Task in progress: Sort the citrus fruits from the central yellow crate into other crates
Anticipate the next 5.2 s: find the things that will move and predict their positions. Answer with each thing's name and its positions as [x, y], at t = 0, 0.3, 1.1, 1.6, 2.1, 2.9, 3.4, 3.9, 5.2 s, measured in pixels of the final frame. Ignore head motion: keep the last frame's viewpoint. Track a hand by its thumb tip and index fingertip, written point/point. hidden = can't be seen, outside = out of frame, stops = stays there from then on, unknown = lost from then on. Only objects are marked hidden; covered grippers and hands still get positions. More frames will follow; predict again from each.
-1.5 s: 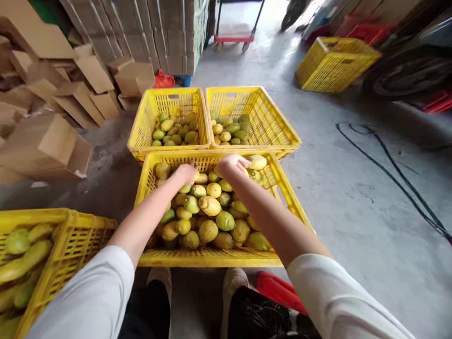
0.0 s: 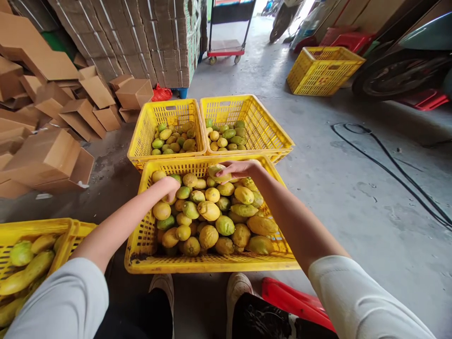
green-yellow ridged citrus fruit: [180, 175] [189, 166] [188, 182] [183, 185] [190, 189] [179, 188] [182, 189] [178, 193] [181, 188]
large yellow citrus fruit: [219, 173] [216, 160] [215, 181] [224, 181] [213, 182] [222, 183] [218, 183] [224, 186] [222, 183]
right hand: [216, 177]/[209, 170] [209, 155]/[203, 152] [216, 167]/[209, 171] [223, 166]/[212, 173] [218, 175]/[207, 179] [225, 172]/[215, 173] [227, 176]/[217, 173] [227, 172]/[220, 175] [228, 170]/[217, 170]

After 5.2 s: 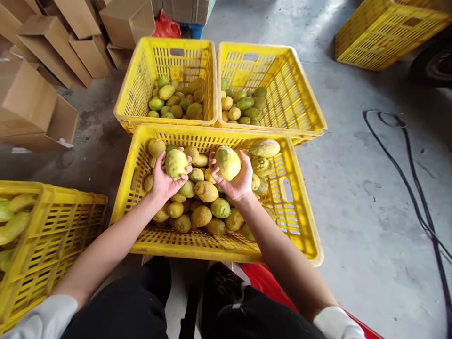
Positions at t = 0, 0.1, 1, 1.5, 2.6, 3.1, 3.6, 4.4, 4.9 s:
green-yellow ridged citrus fruit: [176, 164] [177, 164] [175, 159] [176, 160] [179, 164] [186, 165] [181, 165] [181, 159] [176, 168]
large yellow citrus fruit: [227, 163] [225, 161] [225, 157] [231, 161] [228, 161] [220, 161] [221, 163] [222, 160] [213, 166]
left hand: [166, 151]/[180, 147] [168, 154]/[183, 146] [167, 151]/[181, 148] [167, 156]/[183, 150] [172, 152]/[186, 151] [176, 156]/[188, 150] [173, 153]/[187, 151] [173, 150]/[182, 152] [168, 154]/[175, 156]
right hand: [239, 149]/[224, 147] [237, 153]/[223, 146] [239, 147]/[225, 147] [242, 150]/[230, 147] [238, 150]/[223, 150] [232, 154]/[222, 147] [232, 151]/[221, 149] [234, 152]/[222, 147] [224, 156]/[213, 149]

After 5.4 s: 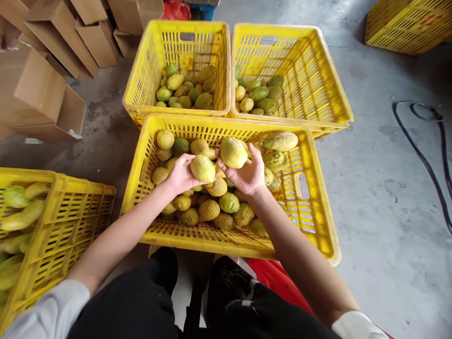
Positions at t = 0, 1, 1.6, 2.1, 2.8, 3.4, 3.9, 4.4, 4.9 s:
green-yellow ridged citrus fruit: [203, 169] [191, 160] [188, 159] [194, 158] [191, 154] [191, 155] [189, 156] [191, 160] [191, 160]
left hand: [195, 155]/[209, 156] [186, 144]/[197, 147] [183, 143]/[195, 148] [184, 150]/[198, 147] [181, 145]/[195, 138] [180, 144]/[197, 141] [180, 143]/[196, 145] stops
right hand: [248, 143]/[232, 141] [234, 146]/[225, 147] [234, 146]/[230, 144] [243, 144]/[230, 141] [243, 144]/[230, 140] [246, 143]/[235, 139] [240, 144]/[230, 143] [240, 142]/[230, 142] [238, 146]/[229, 145]

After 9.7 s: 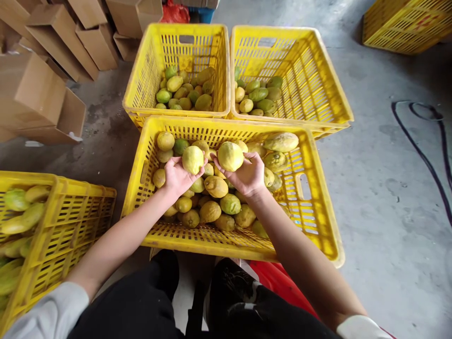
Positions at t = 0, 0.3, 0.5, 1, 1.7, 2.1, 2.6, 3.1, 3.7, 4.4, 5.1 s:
left hand: [184, 154]/[195, 146] [186, 153]/[195, 147] [189, 154]/[198, 151] [190, 151]/[197, 144] [183, 148]/[196, 143] stops
right hand: [242, 150]/[234, 144] [241, 141]/[233, 144] [234, 144]/[228, 147] [242, 152]/[233, 145] [244, 148]/[233, 140] [244, 142]/[236, 143] [246, 143]/[230, 142] [235, 143]/[228, 146] [239, 149]/[229, 145] stops

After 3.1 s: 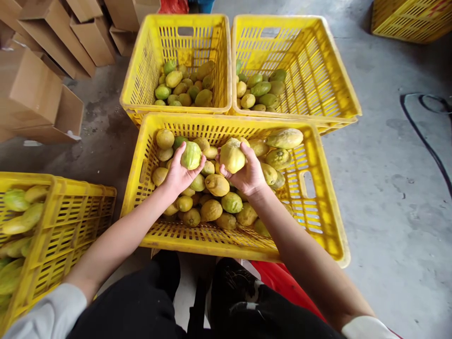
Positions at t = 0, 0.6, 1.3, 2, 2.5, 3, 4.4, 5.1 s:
green-yellow ridged citrus fruit: [191, 155] [188, 160] [187, 154] [191, 154] [194, 156] [188, 152] [194, 155] [201, 155]
large yellow citrus fruit: [232, 156] [228, 155] [225, 153] [227, 153] [233, 154] [238, 154] [240, 147] [232, 150]
left hand: [184, 143]/[194, 142] [183, 147]/[197, 148] [180, 145]/[193, 139] [182, 145]/[194, 142] [184, 146]/[198, 144] [181, 142]/[197, 140] [186, 146]/[199, 141] [191, 149]/[206, 143]
right hand: [236, 140]/[229, 144] [241, 146]/[230, 143] [239, 146]/[231, 139] [240, 145]/[232, 139] [245, 142]/[234, 141] [249, 136]/[238, 140] [252, 136]/[240, 137] [243, 139]/[239, 138]

